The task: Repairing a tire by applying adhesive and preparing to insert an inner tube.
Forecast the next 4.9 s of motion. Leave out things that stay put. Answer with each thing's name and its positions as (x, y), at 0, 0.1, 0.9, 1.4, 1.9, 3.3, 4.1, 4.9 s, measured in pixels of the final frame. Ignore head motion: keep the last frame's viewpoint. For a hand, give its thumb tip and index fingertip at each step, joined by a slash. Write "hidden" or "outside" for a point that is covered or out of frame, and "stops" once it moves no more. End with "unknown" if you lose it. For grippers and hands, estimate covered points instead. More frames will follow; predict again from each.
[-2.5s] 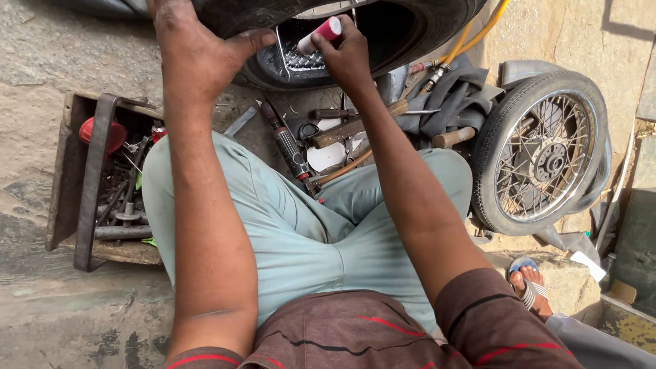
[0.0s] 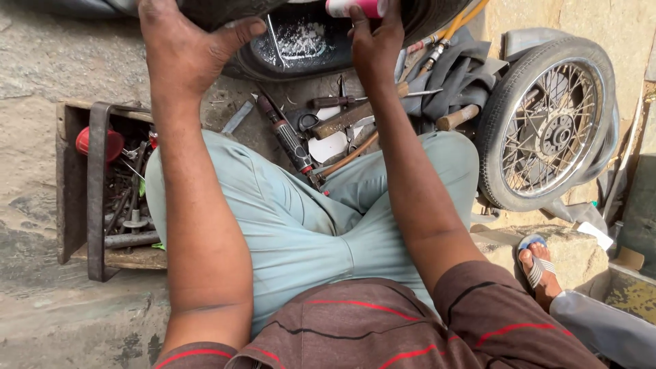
black rubber tire: hidden (332, 31) (334, 19) (334, 16) (339, 12) outside (364, 11) outside
pink and white bottle: (355, 7) (341, 28) (318, 147) (318, 147) (318, 147) (318, 147) (370, 43) (377, 30)
right hand: (353, 14)/(368, 7) (336, 23)/(347, 17) (292, 44)/(295, 40) (302, 41)/(305, 41) (308, 52)/(310, 53) (328, 50)/(322, 43) (372, 37)/(386, 16) (367, 30)/(381, 13)

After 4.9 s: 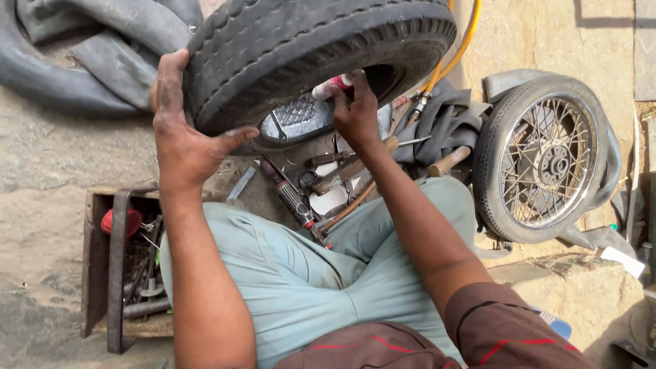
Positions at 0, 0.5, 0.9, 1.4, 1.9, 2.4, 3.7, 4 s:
black rubber tire: (318, 59) (320, 61) (321, 63) (324, 65) (309, 66) (325, 43) (325, 45) (317, 48)
pink and white bottle: (333, 87) (323, 80) (300, 96) (305, 85) (321, 196) stops
left hand: (265, 126)/(183, 41) (261, 133)/(184, 50) (256, 125)/(179, 37) (256, 128)/(178, 40) (248, 124)/(173, 42) (251, 129)/(174, 41) (253, 123)/(176, 33) (250, 128)/(171, 36)
right hand: (335, 83)/(345, 67) (322, 85)/(325, 66) (298, 97)/(301, 82) (303, 90)/(304, 76) (306, 120)/(308, 115) (272, 91)/(273, 95) (265, 102)/(267, 108) (307, 102)/(308, 92)

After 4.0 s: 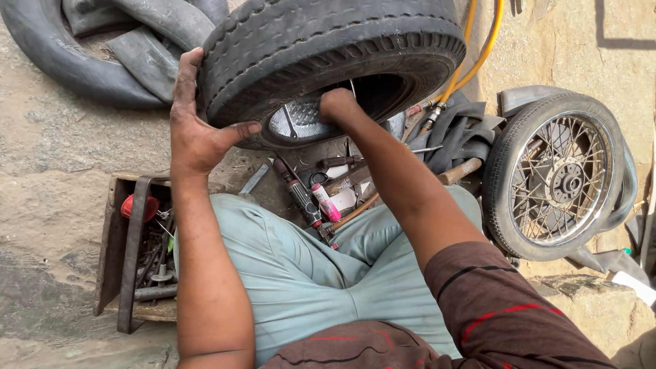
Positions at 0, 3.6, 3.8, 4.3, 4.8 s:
black rubber tire: (330, 64) hidden hidden hidden (330, 124)
steel wrench: (290, 121) hidden hidden (326, 144) (349, 241)
steel wrench: (353, 89) (356, 119) (347, 115) (338, 156) (366, 264)
right hand: (320, 116)/(321, 107) (343, 104)/(343, 107) (334, 106)/(338, 116) (307, 121)/(313, 130) (330, 161)/(327, 121)

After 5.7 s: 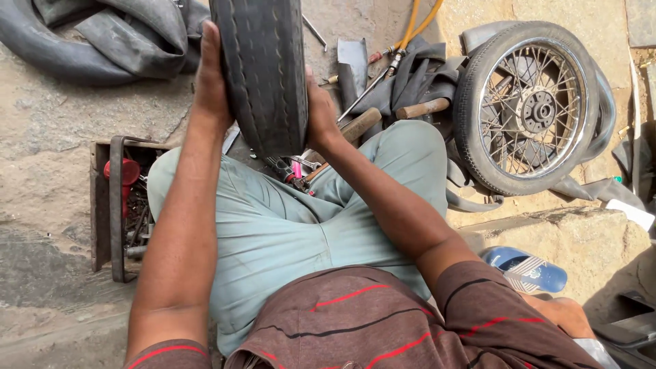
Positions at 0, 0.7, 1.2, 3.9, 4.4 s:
black rubber tire: (263, 72) (278, 86) (282, 31) outside outside
steel wrench: (304, 162) (304, 162) (304, 162) (323, 123) (322, 87)
steel wrench: (299, 161) (299, 161) (299, 161) hidden (359, 100)
black and red rotary grinder: (284, 170) (284, 170) (284, 170) (300, 130) (334, 114)
left hand: (209, 30)/(257, 27) (239, 28)/(261, 29) outside outside outside
right hand: (315, 66)/(285, 75) (320, 54)/(296, 55) (297, 56)/(289, 52) (284, 120)/(287, 116) (322, 94)/(333, 89)

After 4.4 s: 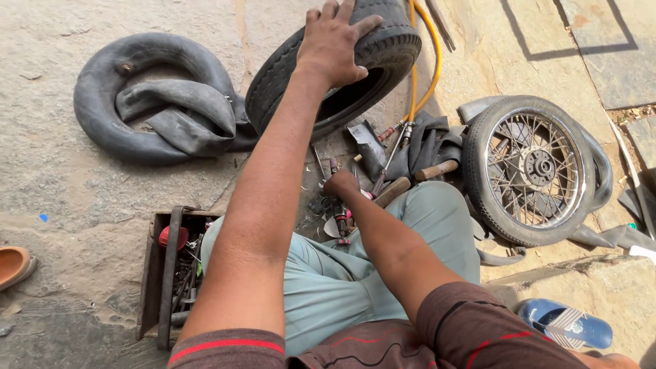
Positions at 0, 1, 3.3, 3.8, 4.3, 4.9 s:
black rubber tire: (336, 74) (320, 73) (288, 122) (287, 132) (292, 131) (295, 138)
black inner tube: (149, 97) (149, 97) hidden hidden (83, 206) (64, 129)
gray rubber rim flap: (184, 118) (184, 118) hidden hidden (33, 306) (33, 306)
steel wrench: (328, 182) hidden (379, 150) stops
steel wrench: (361, 192) hidden (383, 155) (383, 155) (383, 155) hidden
black and red rotary grinder: (340, 205) (401, 185) hidden hidden (367, 169) (367, 169)
left hand: (361, 71)/(378, 15) (337, 79)/(338, 11) unknown
right hand: (328, 188)/(337, 183) (402, 155)/(417, 153) (271, 137)/(285, 149) (263, 165)/(277, 169) (271, 178)/(282, 173) (285, 178)/(292, 177)

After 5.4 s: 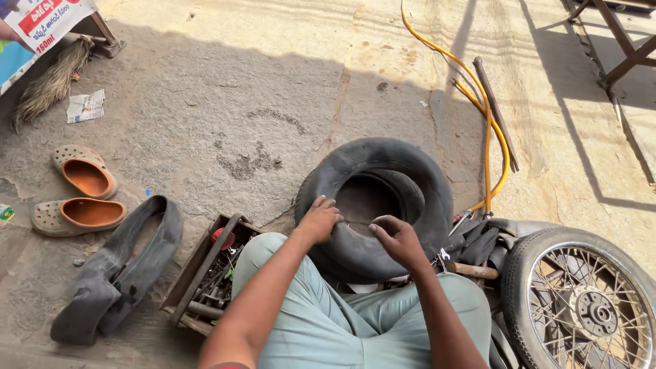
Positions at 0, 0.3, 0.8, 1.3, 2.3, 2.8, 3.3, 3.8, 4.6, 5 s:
black rubber tire: (369, 210) (368, 216) (362, 225) (357, 221) (356, 220) (355, 215) (393, 231) (344, 215) (304, 219) (306, 225)
black inner tube: (377, 208) (382, 218) (407, 217) (397, 225) (398, 237) (392, 242) (400, 228) (357, 215) (324, 213) (328, 216)
left hand: (326, 226)/(340, 221) (318, 221)/(302, 207) (319, 218)/(289, 217) (321, 220)/(293, 211) (323, 218)/(297, 190) (317, 224)/(298, 189) (362, 230)/(337, 200) (331, 231)/(299, 203) (285, 211)/(283, 183) (307, 248)/(312, 235)
right hand: (367, 237)/(366, 231) (338, 245)/(354, 231) (354, 225)/(362, 224) (331, 245)/(342, 243) (348, 205)/(354, 215) (333, 205)/(329, 213) (343, 234)/(342, 236) (327, 248)/(330, 241) (290, 264)/(296, 230) (344, 237)/(338, 226)

